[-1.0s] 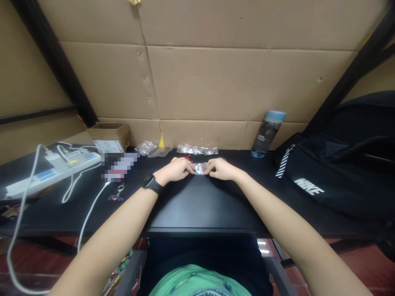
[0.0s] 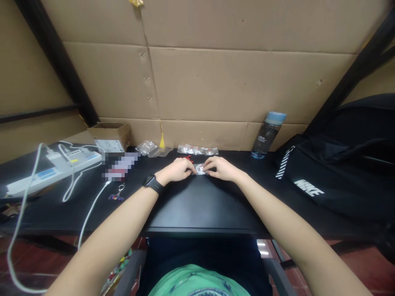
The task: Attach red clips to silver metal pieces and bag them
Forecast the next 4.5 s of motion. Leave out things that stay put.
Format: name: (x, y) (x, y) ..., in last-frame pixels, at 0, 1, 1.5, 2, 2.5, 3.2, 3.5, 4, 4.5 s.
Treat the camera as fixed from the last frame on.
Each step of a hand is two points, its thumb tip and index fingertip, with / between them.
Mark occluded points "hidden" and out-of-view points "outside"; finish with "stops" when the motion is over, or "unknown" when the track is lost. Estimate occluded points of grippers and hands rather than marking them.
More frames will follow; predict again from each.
small clear bag with metal piece: (200, 169) (202, 169) (208, 161) (204, 150) (212, 151) stops
left hand: (190, 171)/(197, 175) (188, 165)/(192, 167) (188, 174)/(191, 173) (190, 180)/(194, 173) (191, 182)/(195, 172) (192, 183)/(198, 173) stops
right hand: (208, 172)/(202, 172) (206, 175)/(200, 168) (212, 167)/(207, 159) (206, 154)/(203, 148) (218, 158)/(215, 155) (221, 164)/(219, 161) (223, 165)/(220, 161) (223, 166)/(222, 162) (223, 165)/(222, 158)

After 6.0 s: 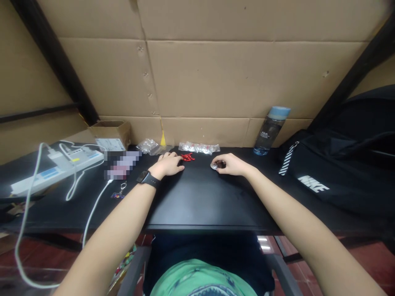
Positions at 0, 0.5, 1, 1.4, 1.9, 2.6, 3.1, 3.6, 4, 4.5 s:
round silver metal piece: (215, 165) (215, 166) (215, 166) (216, 166) (213, 164) (211, 166) (210, 166) (210, 165) (209, 162) (207, 161)
small red clip: hidden (183, 163) (184, 162) (185, 164) (192, 169) (199, 168) (200, 168) (202, 166) (199, 163) (197, 159)
left hand: (184, 167)/(183, 159) (181, 168)/(181, 164) (182, 166)/(185, 165) (186, 160)/(186, 160) (194, 166)/(195, 166) (199, 170)/(193, 169) (200, 169)/(200, 168) (202, 166)/(204, 165) (203, 167)/(203, 164) (203, 160)/(203, 162)
right hand: (220, 170)/(213, 167) (221, 171)/(213, 168) (220, 171)/(213, 168) (221, 170)/(212, 166) (218, 171)/(210, 164) (214, 172)/(210, 164) (214, 173)/(208, 160) (214, 174)/(208, 160) (213, 171)/(209, 158) (209, 171)/(207, 155)

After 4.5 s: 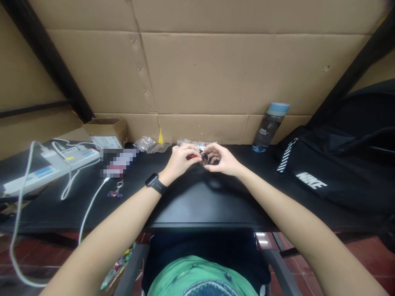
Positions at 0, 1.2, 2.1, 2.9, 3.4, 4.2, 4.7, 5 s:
small red clip: (194, 156) (197, 157) (202, 160) (201, 160) (203, 163) (198, 171) (198, 166) (202, 160)
left hand: (201, 158)/(201, 159) (203, 158)/(202, 160) (204, 162)/(204, 162) (203, 161)/(203, 160) (205, 162)/(204, 163) (197, 172)/(198, 169) (196, 163)/(197, 165) (202, 159)/(204, 161)

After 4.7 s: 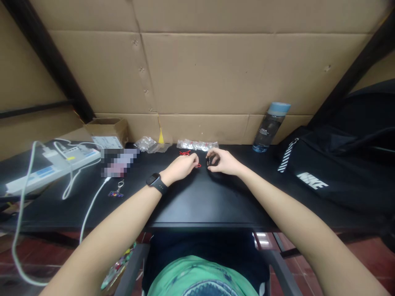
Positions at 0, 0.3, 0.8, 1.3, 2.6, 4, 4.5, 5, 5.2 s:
small red clip: (198, 166) (202, 160) (200, 157) stops
left hand: (197, 163)/(198, 165) (202, 159)/(205, 161) (204, 161)/(206, 158) (205, 161)/(206, 161) (203, 156)/(202, 157) (201, 159)/(202, 160) (201, 158)/(202, 158) (202, 160)/(202, 161) (202, 156)/(203, 158)
right hand: (210, 170)/(208, 158) (207, 168)/(207, 155) (207, 169)/(206, 155) (206, 169)/(206, 155) (203, 164)/(201, 154) (201, 163)/(204, 154) (202, 165)/(203, 154) stops

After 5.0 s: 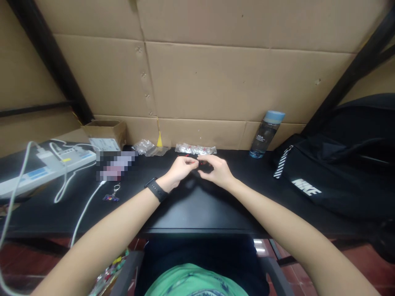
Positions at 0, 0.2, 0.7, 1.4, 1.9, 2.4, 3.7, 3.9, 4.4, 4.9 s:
round silver metal piece: (201, 164) (202, 163) (203, 162) (203, 164) (203, 165) (208, 171) (205, 167) stops
small red clip: (199, 161) (199, 161) (201, 161) (203, 162) (204, 162) (208, 168) (207, 163) stops
left hand: (200, 164)/(200, 165) (200, 161)/(201, 163) (201, 160)/(201, 157) (201, 161)/(204, 155) (200, 161)/(202, 158) (206, 182)/(210, 173) (178, 168)/(178, 169) (177, 168)/(183, 166) (182, 168)/(183, 170) (184, 167)/(185, 168)
right hand: (201, 171)/(197, 160) (202, 170)/(198, 159) (203, 167)/(200, 157) (204, 164)/(203, 165) (208, 162)/(208, 162) (213, 164)/(211, 163) (222, 165)/(218, 160) stops

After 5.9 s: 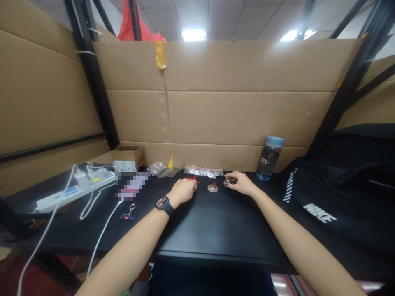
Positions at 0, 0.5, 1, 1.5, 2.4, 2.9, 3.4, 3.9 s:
round silver metal piece: (227, 182) (228, 181) (222, 179) (215, 182) (210, 183) stops
small red clip: (195, 188) (194, 190) (196, 194) (194, 192) (206, 184) stops
left hand: (191, 189)/(195, 190) (193, 190)/(194, 193) (196, 189)/(196, 194) (193, 195)/(194, 195) (205, 184)/(206, 186) stops
right hand: (228, 185)/(224, 178) (229, 182)/(226, 175) (222, 184)/(218, 179) (217, 189)/(211, 183) (210, 190)/(208, 178) (210, 191)/(207, 180) stops

